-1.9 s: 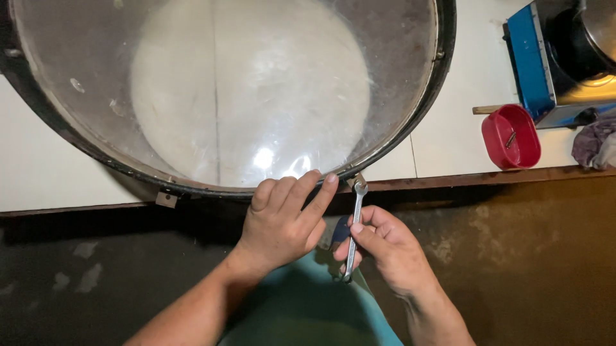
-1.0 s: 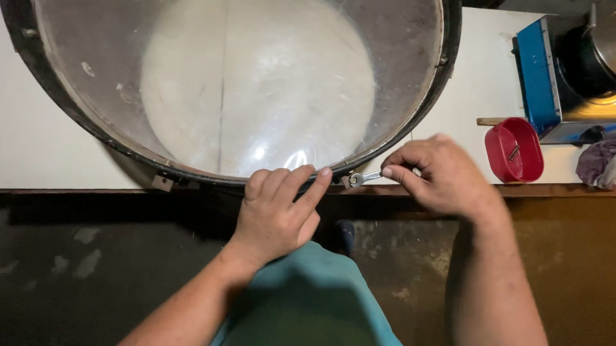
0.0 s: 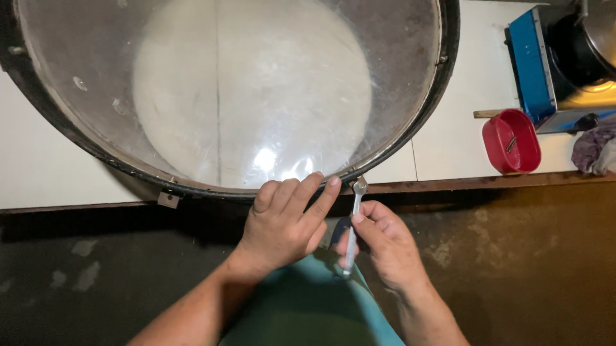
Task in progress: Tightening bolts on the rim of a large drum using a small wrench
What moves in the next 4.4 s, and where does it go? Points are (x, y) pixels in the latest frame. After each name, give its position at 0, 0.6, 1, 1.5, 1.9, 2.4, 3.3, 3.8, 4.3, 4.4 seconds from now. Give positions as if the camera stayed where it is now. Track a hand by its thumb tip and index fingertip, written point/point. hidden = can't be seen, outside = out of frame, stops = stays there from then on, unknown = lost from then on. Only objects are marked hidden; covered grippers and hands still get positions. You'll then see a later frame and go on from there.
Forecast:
small silver wrench: (353, 229) (415, 197) (356, 225) (380, 210) (425, 169) (352, 231) (405, 164) (349, 228) stops
right hand: (354, 215)/(350, 221) (420, 206)/(413, 198) (353, 219)/(353, 221) (378, 208)/(374, 208) (434, 177)/(422, 164) (350, 228)/(350, 230) (413, 168)/(410, 166) (350, 221)/(352, 225) (349, 213)/(347, 220) (349, 214)/(348, 220)

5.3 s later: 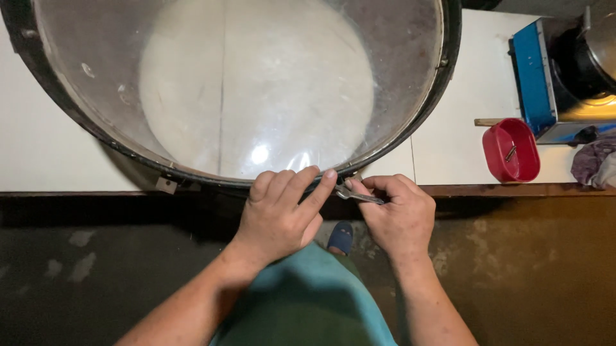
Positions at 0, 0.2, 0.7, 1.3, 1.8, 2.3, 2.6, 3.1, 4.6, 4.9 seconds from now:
small silver wrench: (364, 198) (354, 206) (362, 196) (368, 190) (369, 187) (364, 193) stops
left hand: (313, 199)/(335, 174) (312, 234)/(337, 217) (338, 210)/(343, 190) (351, 193)/(355, 199) (351, 188)/(359, 183) (347, 188)/(350, 200) (350, 191)/(356, 188) (348, 190)/(357, 193) (346, 195)/(352, 200) (348, 195)/(353, 201)
right hand: (349, 181)/(363, 183) (352, 182)/(356, 179) (356, 194)/(368, 184) (355, 191)/(371, 184) (367, 193)/(369, 181) (365, 196)/(363, 183) (362, 196)/(375, 182) (365, 193)/(365, 183) (354, 194)/(369, 191) (353, 195)/(371, 184)

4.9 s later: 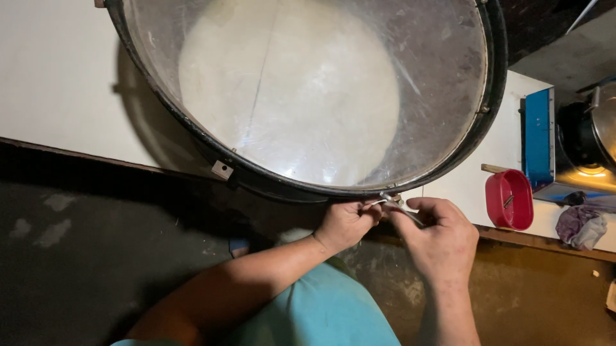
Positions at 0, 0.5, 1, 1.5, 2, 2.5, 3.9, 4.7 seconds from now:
left hand: (377, 210)/(381, 216) (380, 204)/(379, 214) (375, 207)/(384, 202) (377, 201)/(382, 208) (381, 199)/(387, 205) (380, 198)/(383, 205) (378, 203)/(383, 205) (373, 204)/(381, 208)

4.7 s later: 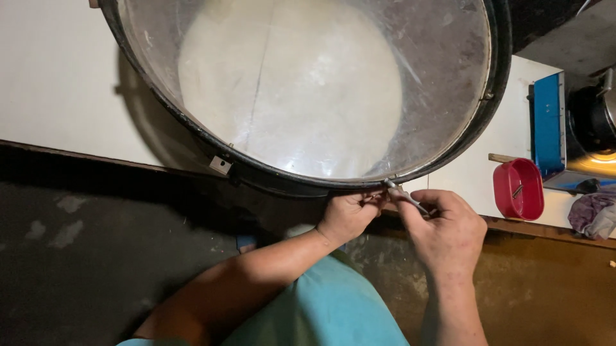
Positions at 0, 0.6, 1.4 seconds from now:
small silver wrench: (409, 199) (397, 209) (407, 203)

